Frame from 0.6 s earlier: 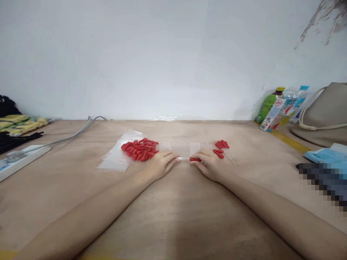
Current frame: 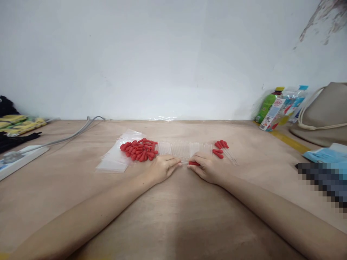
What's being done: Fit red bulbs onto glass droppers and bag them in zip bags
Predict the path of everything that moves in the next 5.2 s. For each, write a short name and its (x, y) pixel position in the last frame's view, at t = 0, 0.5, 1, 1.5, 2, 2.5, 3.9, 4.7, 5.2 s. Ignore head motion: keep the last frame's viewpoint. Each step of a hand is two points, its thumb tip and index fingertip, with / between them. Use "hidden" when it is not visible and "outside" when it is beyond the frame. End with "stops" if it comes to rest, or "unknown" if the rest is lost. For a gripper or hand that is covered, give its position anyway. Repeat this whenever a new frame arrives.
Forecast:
red rubber bulb: (194, 163) (195, 154) (231, 133) (225, 141) hidden hidden hidden hidden hidden
clear glass dropper tube: (182, 162) (183, 157) (237, 143) (231, 151) hidden hidden hidden hidden hidden
red rubber bulb: (217, 151) (217, 151) (217, 151) (217, 151) (217, 151) (203, 147) (196, 160) (195, 165) (196, 162)
clear glass dropper tube: hidden hidden hidden hidden hidden (183, 148) (182, 159) (182, 164) (182, 161)
left hand: (181, 165)/(183, 163) (182, 162)/(184, 157) (181, 162)/(182, 156) (180, 161)/(182, 158) (177, 159)/(177, 159) (195, 149)/(189, 148) (179, 161)/(178, 162) (175, 163)/(180, 165) (177, 164)/(182, 162)
right hand: (191, 165)/(190, 165) (190, 157)/(188, 152) (227, 136)/(228, 132) (220, 140)/(222, 140) (217, 149)/(225, 156) (201, 149)/(203, 150) (195, 162)/(192, 161) (194, 165)/(190, 166) (192, 163)/(192, 164)

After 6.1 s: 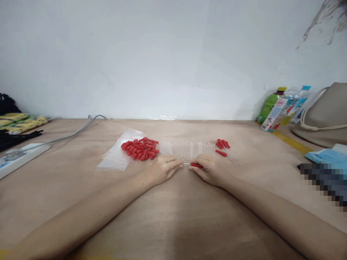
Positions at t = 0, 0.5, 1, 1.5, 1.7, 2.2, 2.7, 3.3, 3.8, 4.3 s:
red rubber bulb: (196, 165) (205, 142) (228, 136) (225, 141) hidden hidden hidden hidden hidden hidden
clear glass dropper tube: (184, 164) (191, 153) (235, 145) hidden hidden hidden hidden hidden hidden hidden
red rubber bulb: (222, 153) (222, 153) (222, 153) (222, 153) (221, 153) (220, 149) (208, 143) (194, 159) (195, 161) (194, 164)
clear glass dropper tube: hidden hidden hidden hidden hidden (183, 149) (182, 145) (181, 157) (182, 160) (182, 162)
left hand: (182, 167)/(185, 163) (183, 166)/(186, 156) (181, 161)/(182, 157) (180, 160)/(181, 158) (178, 158)/(178, 158) (195, 148)/(188, 149) (191, 144)/(187, 146) (177, 160)/(180, 157) (174, 162)/(182, 160) (174, 162)/(183, 161)
right hand: (192, 167)/(191, 167) (199, 144)/(200, 136) (225, 138)/(224, 133) (218, 145)/(224, 146) (217, 152)/(222, 153) (219, 148)/(223, 152) (207, 145)/(207, 144) (192, 162)/(187, 159) (192, 163)/(188, 163) (192, 165)/(189, 165)

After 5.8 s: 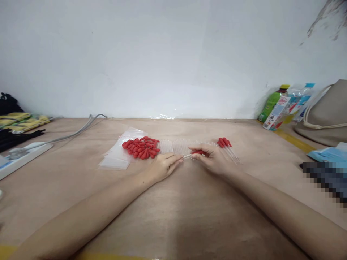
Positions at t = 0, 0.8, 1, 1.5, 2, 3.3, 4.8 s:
red rubber bulb: (198, 152) (235, 137) (234, 137) (232, 143) hidden (232, 144) (232, 144)
clear glass dropper tube: (185, 157) (240, 147) (240, 148) (238, 153) hidden (239, 155) (239, 155)
red rubber bulb: hidden hidden hidden hidden hidden (155, 146) (178, 156)
clear glass dropper tube: hidden hidden hidden hidden (210, 149) (195, 149) (188, 156)
left hand: (181, 162)/(184, 158) (181, 162)/(183, 158) (181, 162)/(183, 158) (181, 161)/(183, 158) (176, 156)/(176, 155) (160, 148)/(158, 149) (180, 157)/(182, 157)
right hand: (192, 156)/(190, 150) (226, 135)/(228, 136) (231, 133)/(231, 134) (231, 139)/(231, 141) (212, 146)/(217, 150) (198, 151)/(200, 153) (194, 157)/(188, 156)

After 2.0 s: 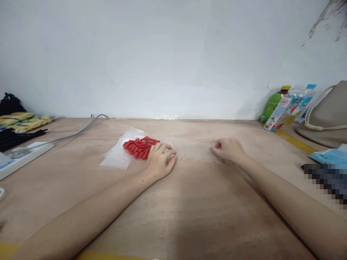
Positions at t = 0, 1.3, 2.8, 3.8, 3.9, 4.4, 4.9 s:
red rubber bulb: hidden (156, 146) (178, 156) (177, 158) (178, 159) stops
clear glass dropper tube: (211, 149) (195, 149) (189, 157) (189, 158) (189, 159) (189, 164) (189, 162)
left hand: (176, 156)/(176, 155) (160, 149)/(158, 149) (180, 157)/(182, 158) (183, 161)/(183, 159) (183, 162)/(183, 161) (184, 166)/(186, 167) (184, 164)/(185, 165)
right hand: (212, 146)/(218, 151) (198, 151)/(201, 153) (194, 158)/(189, 156) (194, 160)/(191, 160) (194, 161)/(192, 162) (191, 164)/(193, 168) (189, 162)/(191, 169)

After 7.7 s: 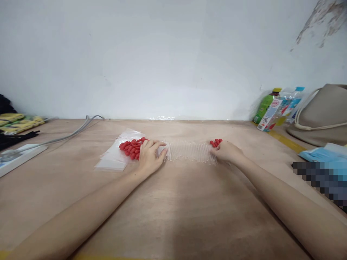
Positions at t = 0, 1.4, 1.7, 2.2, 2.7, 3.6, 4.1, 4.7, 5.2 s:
red rubber bulb: hidden (173, 149) (176, 154) (176, 154) (179, 158) (179, 159) (180, 162) (180, 162) (210, 134)
clear glass dropper tube: (213, 154) (189, 154) (188, 154) (189, 155) (188, 158) (189, 160) (189, 162) (189, 163) (220, 141)
left hand: (166, 148)/(166, 146) (172, 148)/(174, 146) (181, 157)/(178, 156) (181, 157)/(181, 155) (181, 160)/(184, 160) (182, 162)/(184, 158) (182, 164)/(187, 161) (185, 166)/(187, 161) (177, 160)/(178, 155)
right hand: (211, 151)/(215, 153) (194, 156)/(191, 155) (194, 157)/(191, 156) (192, 160)/(189, 157) (192, 160)/(187, 159) (191, 161)/(188, 160) (191, 163)/(186, 163) (188, 163)/(186, 164) (216, 140)/(214, 143)

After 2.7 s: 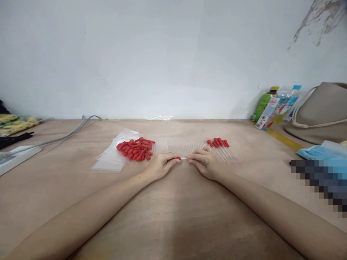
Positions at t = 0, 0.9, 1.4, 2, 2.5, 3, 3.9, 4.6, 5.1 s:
red rubber bulb: (177, 158) (177, 159) (178, 162) (178, 162) (209, 133) (213, 142) stops
clear glass dropper tube: (187, 158) (187, 160) (187, 162) (187, 163) (218, 140) hidden hidden hidden hidden
red rubber bulb: hidden hidden hidden hidden hidden hidden hidden (147, 145) (160, 139)
clear glass dropper tube: hidden hidden hidden hidden hidden hidden (208, 152) (192, 152) (190, 153)
left hand: (179, 160)/(183, 160) (180, 162)/(182, 158) (181, 164)/(185, 161) (183, 166)/(186, 161) (175, 160)/(177, 154) (175, 161)/(177, 159) (173, 158)/(172, 158) (153, 145)/(147, 146) (158, 142)/(158, 141)
right hand: (191, 160)/(186, 159) (190, 161)/(186, 160) (190, 163)/(185, 163) (187, 163)/(184, 164) (215, 139)/(212, 142) (217, 147)/(217, 148) (212, 150)/(212, 155) (194, 156)/(197, 158) (193, 156)/(191, 154)

